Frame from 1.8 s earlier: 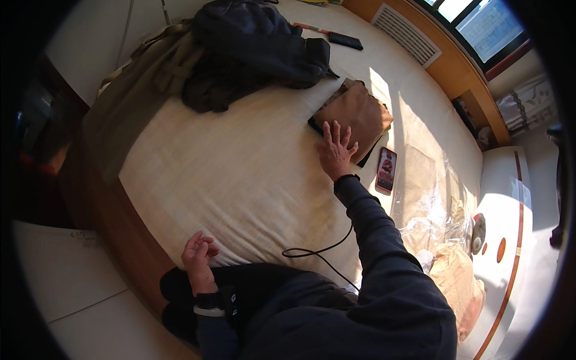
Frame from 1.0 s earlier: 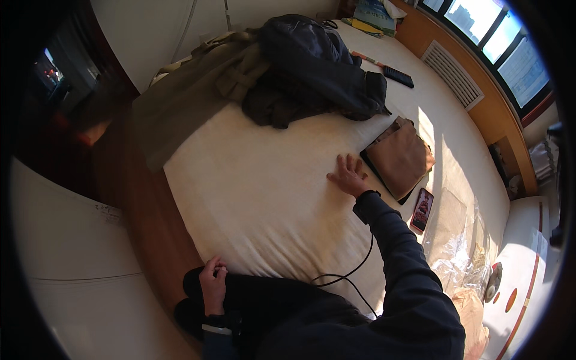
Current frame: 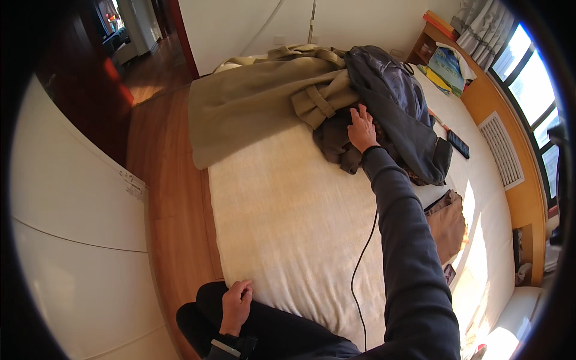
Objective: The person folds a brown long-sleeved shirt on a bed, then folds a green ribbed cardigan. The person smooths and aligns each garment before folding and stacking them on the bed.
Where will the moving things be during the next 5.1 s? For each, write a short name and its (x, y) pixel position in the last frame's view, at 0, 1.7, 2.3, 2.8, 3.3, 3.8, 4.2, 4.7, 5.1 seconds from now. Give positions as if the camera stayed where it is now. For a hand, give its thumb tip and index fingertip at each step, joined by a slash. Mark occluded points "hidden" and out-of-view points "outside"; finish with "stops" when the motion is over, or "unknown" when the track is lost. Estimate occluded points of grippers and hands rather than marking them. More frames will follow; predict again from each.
green ribbed cardigan: hidden (391, 100) (391, 100) (390, 106) (383, 112) (363, 152) (297, 252) (295, 259) (274, 288)
dark red garment: hidden (373, 128) (375, 141) stops
left hand: (249, 291)/(250, 282) (252, 286)/(251, 279) (250, 289)/(250, 281) (254, 290)/(252, 285) (256, 283)/(253, 280) (254, 279)/(252, 272) (248, 282)/(247, 271) (244, 285)/(243, 274) (225, 309)/(230, 295)
right hand: (353, 126)/(354, 106) (368, 161)/(373, 159) (380, 125)/(384, 114) (380, 123)/(380, 118) (375, 135)/(374, 134) (328, 217)/(333, 215) (269, 314)/(260, 291) (287, 289)/(292, 286) outside/(236, 349)

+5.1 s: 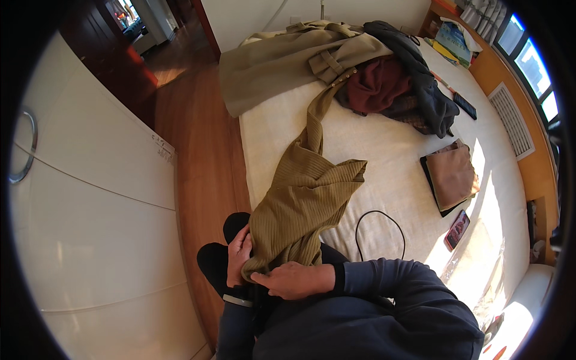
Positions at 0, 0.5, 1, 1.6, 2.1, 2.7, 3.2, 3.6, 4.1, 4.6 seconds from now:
green ribbed cardigan: (297, 202) (295, 209) (306, 175) (327, 184) (319, 170) (319, 167) (316, 166) (336, 169) (356, 175) (337, 172)
left hand: (250, 234)/(255, 224) (266, 268)/(259, 252) (191, 239)/(188, 230) (228, 215)/(223, 194) (274, 241)/(251, 211) (240, 225)/(242, 216) (188, 211)/(188, 202) (187, 223)/(188, 212) (201, 227)/(204, 219) (299, 219)/(276, 177)
right hand: (273, 294)/(257, 278) (345, 186)/(341, 173) (432, 135)/(431, 124) (404, 66)/(439, 37) (386, 191)/(390, 194) (383, 183)/(379, 178) (400, 166)/(398, 158) (458, 146)/(449, 136) (466, 88)/(464, 74) (391, 128)/(382, 104)

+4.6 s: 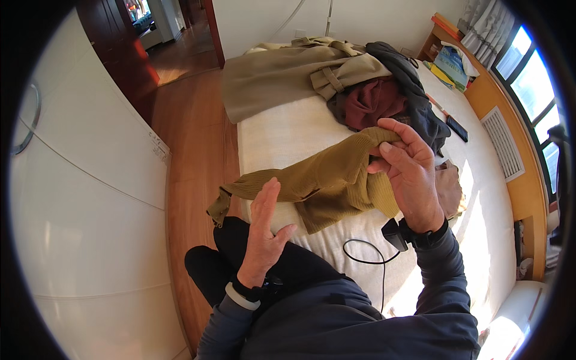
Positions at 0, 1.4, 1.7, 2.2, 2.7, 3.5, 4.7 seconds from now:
green ribbed cardigan: (333, 180) (299, 209) (300, 213) (295, 215) (300, 212) (289, 199) (408, 69)
left hand: (292, 225)/(273, 183) (257, 241)/(257, 225) (255, 257)/(251, 236) (256, 258)/(255, 248) (255, 248)/(254, 237) (221, 226)/(216, 210) (280, 10)/outside
right hand: (386, 144)/(379, 121) (335, 202)/(337, 209) (342, 207)/(340, 202) (327, 225)/(318, 214) (326, 228)/(320, 218) (340, 187)/(337, 182) (527, 146)/(540, 129)

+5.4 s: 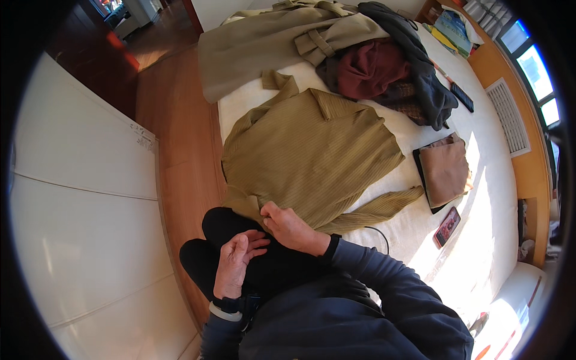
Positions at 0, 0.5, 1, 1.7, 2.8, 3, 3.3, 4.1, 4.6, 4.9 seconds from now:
green ribbed cardigan: (306, 157) (316, 163) (313, 159) (307, 154) (316, 186) (316, 184) (305, 182) (313, 178) (316, 176) (310, 181)
left hand: (241, 237)/(257, 235) (265, 231)/(257, 209) (267, 235)/(260, 212) (283, 239)/(274, 216) (259, 271)/(259, 247) (262, 267)/(260, 244) (266, 264)/(260, 246) (267, 263)/(259, 245) (267, 263)/(260, 245) (245, 254)/(226, 234)
right hand: (266, 222)/(265, 214) (338, 237)/(333, 218) (341, 208)/(338, 195) (389, 162)/(393, 155) (421, 204)/(419, 207) (406, 179)/(404, 168) (353, 147)/(350, 122) (394, 154)/(397, 153) (408, 181)/(411, 180) (407, 209)/(411, 207)

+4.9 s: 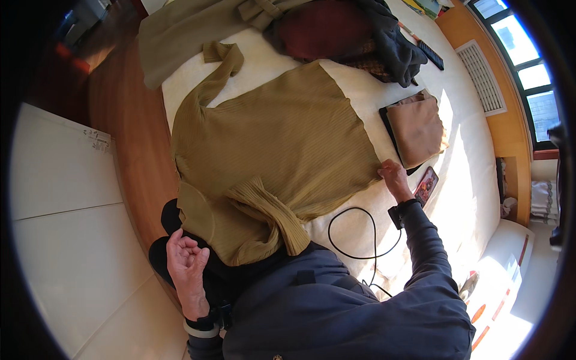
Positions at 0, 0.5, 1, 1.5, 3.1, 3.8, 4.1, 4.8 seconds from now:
green ribbed cardigan: (270, 153) (266, 153) (254, 157) (263, 152) (271, 161) (265, 155) (261, 158) (264, 166)
left hand: (206, 248)/(184, 228) (265, 264)/(259, 237) (264, 258)/(253, 223) (258, 243)/(257, 227) (265, 248)/(267, 224) (266, 244)/(269, 222) (267, 244)/(271, 222) (272, 239)/(275, 217)
right hand: (379, 172)/(383, 169) (374, 166)/(375, 151) (290, 139)/(275, 127) (307, 218)/(304, 208) (379, 175)/(384, 171) (338, 96)/(341, 94) (347, 89)/(348, 90) (337, 97)/(340, 80)

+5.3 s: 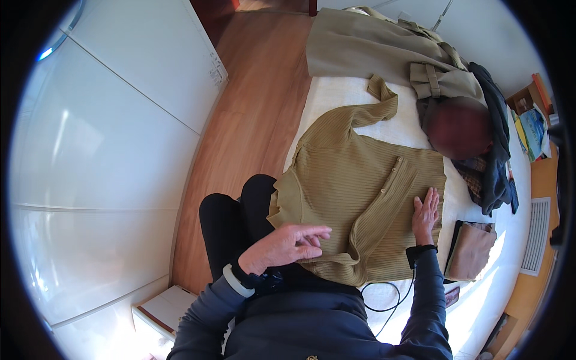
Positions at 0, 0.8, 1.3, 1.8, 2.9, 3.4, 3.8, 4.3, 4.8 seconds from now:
green ribbed cardigan: (356, 198) (356, 198) (356, 198) (356, 198) (356, 198) (361, 188) (356, 188) (356, 187) (362, 188)
left hand: (317, 251)/(327, 229) (283, 164)/(280, 154) (271, 161)/(266, 153) (268, 161)/(264, 150) (302, 278)/(309, 249) (315, 247)/(309, 232) (303, 240)/(304, 235) (294, 239)/(305, 227) (284, 238)/(295, 225)

